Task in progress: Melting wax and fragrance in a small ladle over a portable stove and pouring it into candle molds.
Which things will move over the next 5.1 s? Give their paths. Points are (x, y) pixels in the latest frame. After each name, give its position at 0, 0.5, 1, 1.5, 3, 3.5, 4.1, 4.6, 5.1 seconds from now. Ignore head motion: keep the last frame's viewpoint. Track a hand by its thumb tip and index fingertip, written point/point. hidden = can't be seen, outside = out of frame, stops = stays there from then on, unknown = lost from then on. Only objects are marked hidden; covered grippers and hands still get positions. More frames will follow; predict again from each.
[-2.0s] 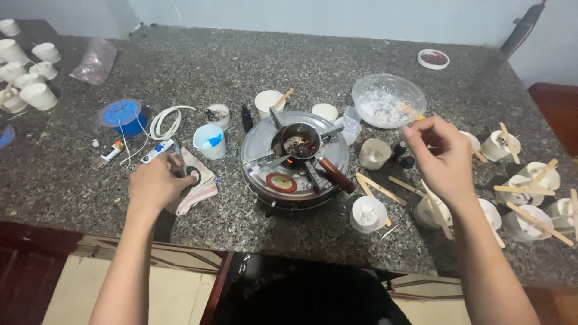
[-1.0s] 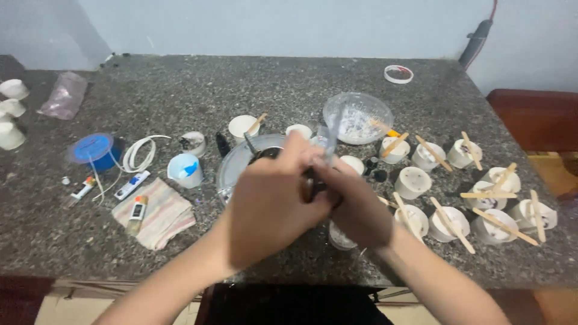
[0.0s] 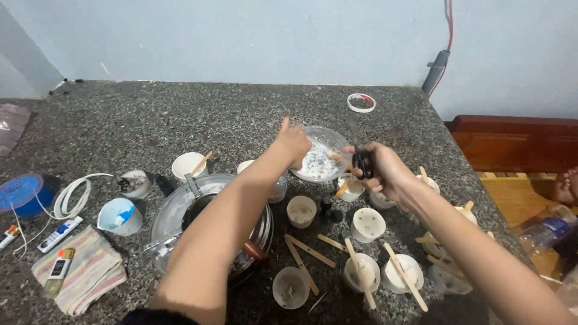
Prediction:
black-handled scissors: (360, 159) (342, 150) (343, 162) (329, 166) (327, 177) (324, 179) (343, 176) (348, 158) (351, 155)
white wax block: hidden (306, 164) (313, 134) (314, 134) (307, 150) (301, 147) (300, 145) (307, 143) (315, 140)
left hand: (296, 164)/(300, 155) (301, 171)/(297, 164) (307, 134)/(312, 140) (311, 130)/(314, 132) (308, 147)/(309, 157) (301, 144)/(304, 154) (299, 145)/(293, 141) (306, 147)/(304, 138) (313, 142)/(312, 132)
right hand: (364, 149)/(347, 154) (334, 158)/(331, 154) (334, 149)/(332, 168) (316, 161)/(320, 173) (311, 181)/(322, 189) (314, 190)/(325, 194) (324, 186)/(343, 191) (365, 174)/(361, 151) (364, 172)/(364, 155)

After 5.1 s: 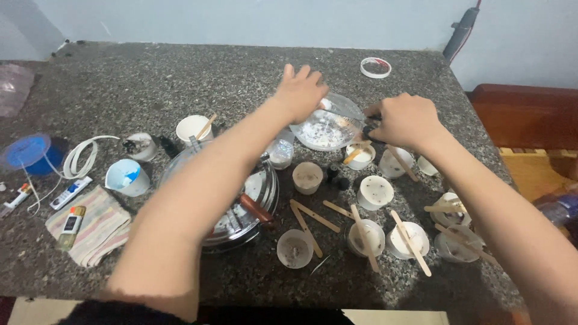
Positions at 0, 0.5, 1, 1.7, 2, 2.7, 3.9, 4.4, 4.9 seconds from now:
black-handled scissors: (361, 119) (358, 141) (312, 128) (84, 252) (115, 235) (106, 255) stops
knife with yellow handle: (360, 136) (360, 136) (360, 136) (360, 136) (360, 136) (360, 136) (356, 96) (204, 191) (84, 253)
white wax block: (324, 104) (222, 54) (105, 229) (93, 228) (97, 226) (96, 229) (81, 231) (82, 234) (59, 244)
left hand: (322, 106)/(321, 95) (212, 48)/(207, 67) (101, 225)/(102, 222) (104, 235)/(96, 230) (100, 232)/(98, 215) (77, 230)/(79, 209) (97, 232)/(94, 218) (99, 237)/(100, 223) (19, 202)/(28, 191)
right hand: (374, 137)/(375, 120) (377, 137)/(377, 141) (302, 132)/(327, 120) (125, 281)/(140, 243) (128, 256)/(138, 265) (300, 241)/(286, 221) (370, 100)/(386, 102) (288, 231)/(283, 176) (96, 293)/(104, 265)

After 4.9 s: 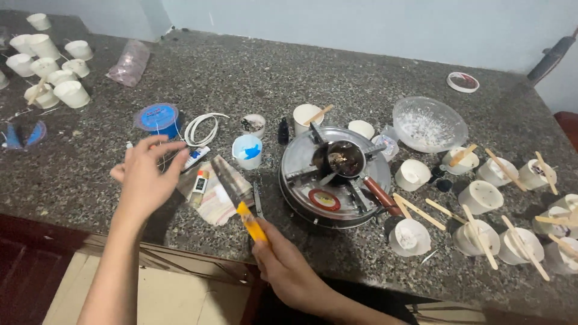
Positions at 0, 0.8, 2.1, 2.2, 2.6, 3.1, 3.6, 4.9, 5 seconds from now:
knife with yellow handle: (240, 206) (246, 202) (241, 203) (241, 203) (241, 203) (243, 199) (251, 194) (290, 193) (290, 193)
white wax block: (223, 194) (223, 194) (223, 194) (223, 194) (223, 194) (223, 194) (233, 184) (231, 190) (231, 190)
left hand: (187, 153)/(186, 146) (216, 118)/(217, 107) (243, 138)/(235, 120) (245, 138)/(235, 119) (242, 138)/(229, 118) (217, 127)/(214, 112) (244, 188)/(235, 181) (331, 194)/(336, 176) (341, 178)/(343, 170)
right hand: (256, 241)/(248, 220) (261, 240)/(260, 211) (254, 233)/(262, 232) (254, 232)/(264, 233) (252, 228)/(267, 235) (250, 227)/(265, 230) (266, 233)/(268, 209) (385, 197)/(390, 200) (386, 199)/(390, 198)

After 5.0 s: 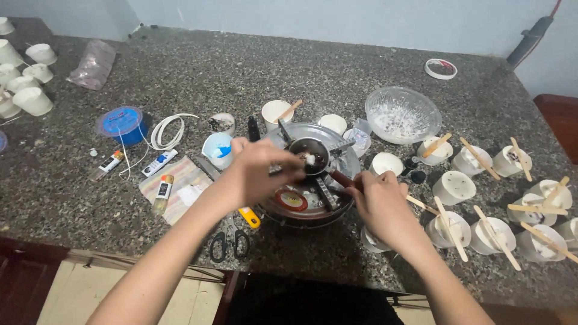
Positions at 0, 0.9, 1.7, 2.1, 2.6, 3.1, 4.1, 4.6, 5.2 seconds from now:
knife with yellow handle: (235, 199) (235, 199) (235, 199) (235, 199) (235, 199) (225, 191) (198, 197) stops
thin metal stirrer: (292, 178) (294, 150) (285, 155) (292, 180) stops
left hand: (298, 178)/(301, 170) (288, 141)/(290, 146) (273, 145)/(278, 139) (230, 132)/(231, 122) (149, 135)/(152, 125) (197, 208)/(183, 190) (163, 133)/(164, 111) (207, 143)/(212, 123) (208, 144)/(206, 121)
right hand: (350, 196)/(356, 194) (348, 178)/(346, 167) (342, 188)/(347, 174) (343, 198)/(348, 174) (357, 184)/(364, 157) (233, 224)/(231, 202) (220, 225)/(214, 201) (212, 222)/(217, 207) (211, 221)/(226, 228)

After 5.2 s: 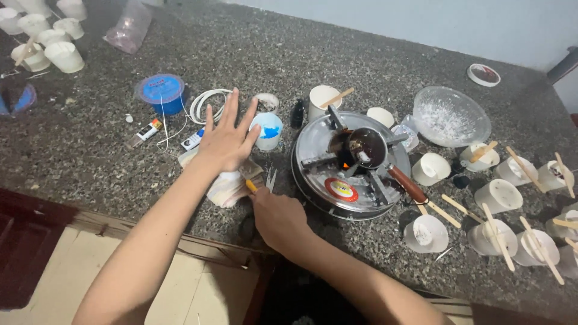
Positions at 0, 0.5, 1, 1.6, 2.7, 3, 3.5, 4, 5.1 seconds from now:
knife with yellow handle: (247, 181) (249, 183) (256, 180) (277, 187) (348, 196) stops
small white wax chunk: hidden hidden hidden (240, 161) (322, 138) (350, 130) (360, 157) (360, 157) hidden
left hand: (262, 124)/(258, 100) (262, 124)/(256, 102) (239, 96)/(234, 63) (246, 178)/(242, 159) (241, 144)/(244, 149) (362, 139)/(369, 137) (334, 110)/(333, 111) (214, 170)/(213, 166) (352, 142)/(351, 140)
right hand: (253, 204)/(267, 212) (257, 199)/(266, 206) (263, 202)/(270, 200) (285, 224)/(284, 195) (425, 190)/(425, 171) (430, 187)/(430, 178) (428, 190)/(425, 178) (410, 186)/(410, 179) (407, 181)/(407, 175)

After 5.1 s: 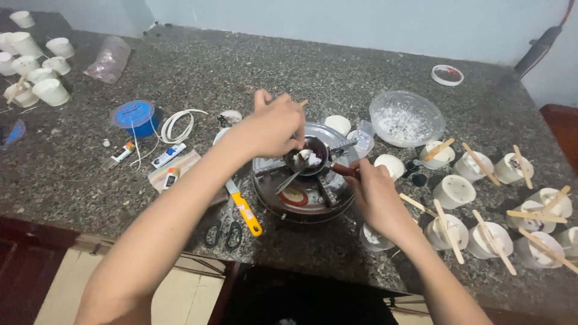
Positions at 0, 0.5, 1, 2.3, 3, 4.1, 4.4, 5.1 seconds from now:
thin metal stirrer: (288, 181) (290, 174) (300, 145) (313, 158) (314, 161) (313, 162) (314, 166) (314, 159)
left hand: (296, 147)/(295, 146) (294, 194)/(292, 158) (304, 118)/(305, 128) (311, 156)/(314, 161) (313, 156)/(316, 160) (307, 160)/(311, 163) (307, 170)/(316, 173) (310, 158)/(316, 158)
right hand: (348, 181)/(350, 175) (349, 174)/(352, 170) (349, 168)/(348, 162) (351, 171)/(352, 166) (350, 171)/(351, 166) (346, 173)/(348, 165) (348, 173)/(350, 165) (352, 174)/(354, 168)

